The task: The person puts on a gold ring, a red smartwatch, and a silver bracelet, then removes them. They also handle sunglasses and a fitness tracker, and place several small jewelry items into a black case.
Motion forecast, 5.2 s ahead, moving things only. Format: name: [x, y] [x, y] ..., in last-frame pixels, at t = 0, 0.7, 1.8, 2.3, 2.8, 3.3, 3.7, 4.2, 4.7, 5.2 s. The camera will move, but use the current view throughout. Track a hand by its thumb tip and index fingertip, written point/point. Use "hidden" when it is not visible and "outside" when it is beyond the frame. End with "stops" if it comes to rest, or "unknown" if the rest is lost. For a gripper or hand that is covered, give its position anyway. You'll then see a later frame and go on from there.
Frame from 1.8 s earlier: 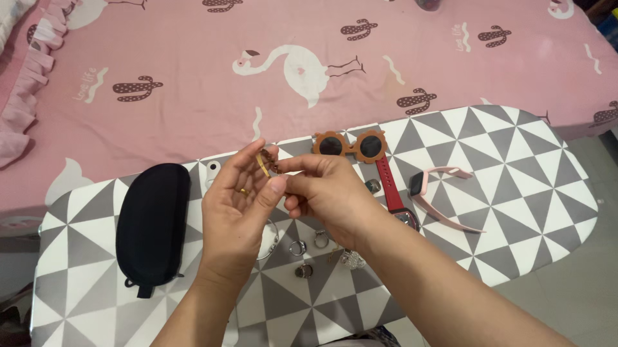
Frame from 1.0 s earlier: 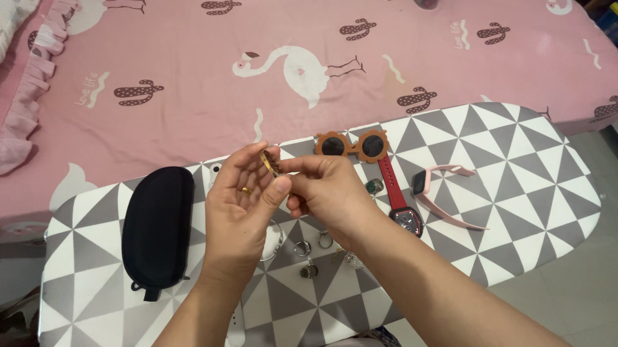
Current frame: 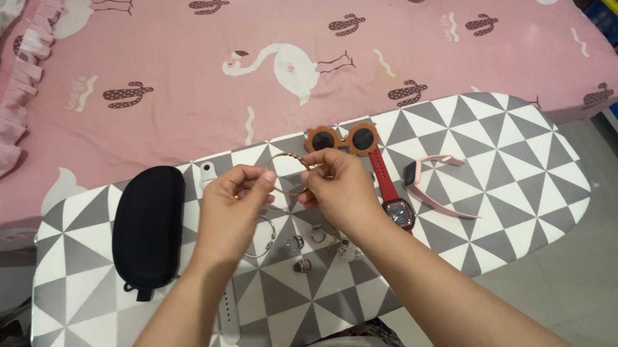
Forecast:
gold bangle bracelet: [288, 173] [277, 194] [281, 200] stops
silver ring with white stone: [318, 234] [318, 234] [355, 181] [366, 174] [361, 185] [365, 193] [361, 201] [348, 202] [326, 202] [339, 199]
left hand: [271, 176]/[273, 178] [275, 191]/[271, 184] [361, 187]/[357, 168] [364, 237]/[376, 212] [354, 230]/[373, 207] [357, 237]/[363, 224] [361, 230]/[364, 222] [358, 223]/[373, 206] [329, 224]/[358, 184] [346, 219]/[363, 177]
right hand: [304, 174]/[302, 165] [341, 194]/[338, 191] [364, 181]/[350, 178] [373, 180]/[359, 168] [373, 186]/[356, 162] [376, 190]/[361, 163] [369, 199]/[358, 167] [358, 200]/[346, 167] [339, 187]/[342, 157] [359, 194]/[359, 159]

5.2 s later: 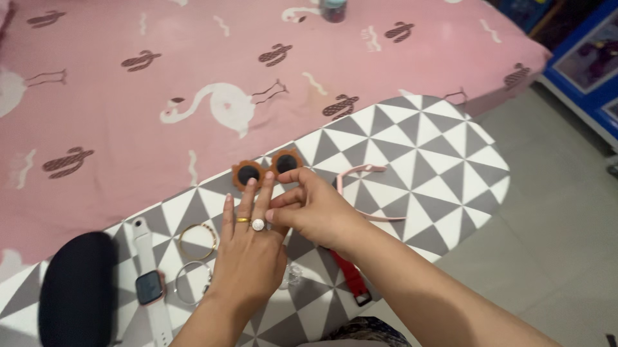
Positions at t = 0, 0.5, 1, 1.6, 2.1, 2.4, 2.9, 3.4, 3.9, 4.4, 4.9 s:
silver ring with white stone: [258, 225] [281, 210] [279, 209] [275, 206] [268, 209] [291, 193] [322, 172] [325, 193] [322, 216] [319, 240] [319, 240]
black watch with red strap: [333, 251] [333, 251] [333, 251] [333, 251] [333, 251] [333, 251] [333, 251] [333, 251] [333, 251] [338, 230] [358, 217]
left hand: [274, 241]/[285, 198] [298, 243]/[323, 204] [315, 204]/[317, 207] [199, 148]/[299, 147] [179, 151]/[290, 143] [176, 157]/[279, 149] [228, 191]/[218, 183] [250, 194]/[223, 158] [278, 222]/[273, 177] [305, 227]/[313, 203] [327, 235]/[344, 200]
right hand: [272, 218]/[280, 181] [289, 205]/[294, 182] [317, 155]/[308, 167] [283, 204]/[281, 195] [276, 205]/[277, 189] [292, 189]/[290, 178] [325, 172]/[328, 162] [327, 200]/[325, 188] [322, 230]/[327, 209] [334, 243]/[351, 213] [346, 233]/[362, 201]

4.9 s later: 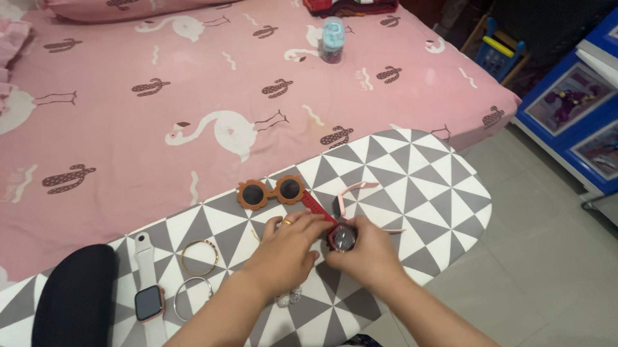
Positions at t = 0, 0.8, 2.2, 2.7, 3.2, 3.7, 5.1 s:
black watch with red strap: [342, 238] [360, 176] [363, 147] [360, 165] [300, 175] [316, 177] [211, 188]
left hand: [312, 259]/[328, 225] [335, 183]/[334, 200] [321, 199]/[321, 189] [344, 181]/[354, 152] [329, 148]/[339, 111] [329, 182]/[341, 151] [273, 163]/[272, 121]
right hand: [330, 256]/[344, 226] [348, 201]/[339, 188] [328, 159]/[316, 166] [301, 177]/[285, 174] [329, 161]/[321, 125] [290, 238]/[272, 165] [267, 213]/[250, 130]

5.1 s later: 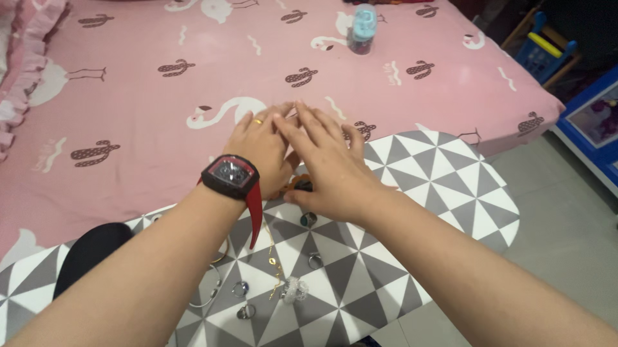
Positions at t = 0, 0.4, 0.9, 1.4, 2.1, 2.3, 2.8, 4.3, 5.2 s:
black watch with red strap: [231, 176] [224, 168] [248, 163] [206, 142] [149, 117] [155, 110] [174, 107] [198, 138] [203, 151]
left hand: [297, 153]/[299, 110] [273, 124]/[284, 87] [328, 113]/[334, 64] [306, 100]/[302, 73] [257, 79]/[248, 60] [257, 72]/[252, 51] [277, 71]/[271, 50] [289, 98]/[290, 83] [281, 118]/[285, 105]
right hand: [288, 204]/[275, 117] [302, 164]/[316, 117] [296, 207]/[264, 168] [259, 195]/[236, 185] [230, 181]/[204, 170] [236, 176]/[213, 167] [248, 176]/[235, 166] [270, 190]/[254, 184] [262, 200]/[247, 196]

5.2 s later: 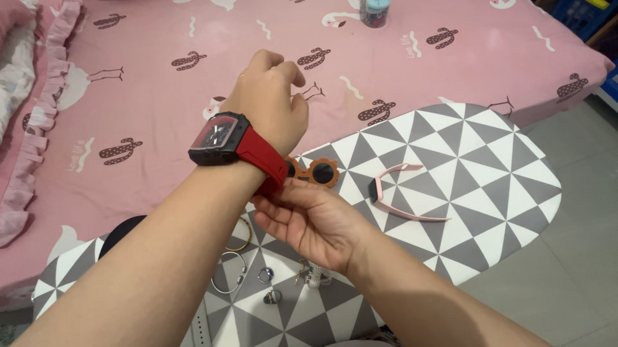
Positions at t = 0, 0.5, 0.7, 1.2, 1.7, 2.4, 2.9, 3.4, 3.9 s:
black watch with red strap: [219, 138] [224, 142] [225, 142] [229, 144] [251, 129] [266, 126] [262, 133] [243, 135] [265, 141]
left hand: [293, 98]/[296, 86] [295, 102]/[300, 91] [296, 103]/[301, 92] [302, 97]/[307, 89] [314, 91]/[321, 84] [337, 91]/[338, 83] [339, 100]/[338, 94] [333, 95]/[339, 104] [341, 100]/[333, 111]
right hand: [279, 183]/[264, 180] [289, 164]/[259, 180] [294, 167]/[266, 189] [296, 165]/[274, 187] [311, 157]/[288, 175] [336, 143]/[280, 158] [331, 151]/[284, 169] [306, 175]/[295, 174] [304, 183]/[289, 170]

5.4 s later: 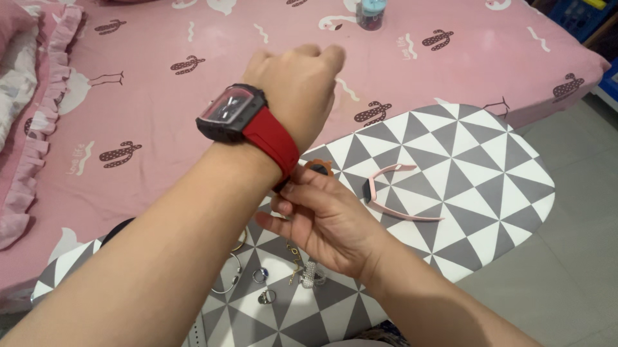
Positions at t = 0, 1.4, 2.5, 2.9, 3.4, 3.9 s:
black watch with red strap: [232, 113] [231, 143] [208, 164] [215, 164] [193, 171] [196, 186]
left hand: [324, 79]/[330, 68] [346, 98]/[351, 94] [309, 99]/[313, 94] [311, 107]/[317, 103] [279, 95]/[288, 94] [251, 99]/[260, 94]
right hand: [284, 185]/[271, 173] [294, 208]/[286, 210] [279, 202]/[270, 216] [271, 199]/[290, 217] [263, 195]/[259, 205] [265, 194]/[266, 196]

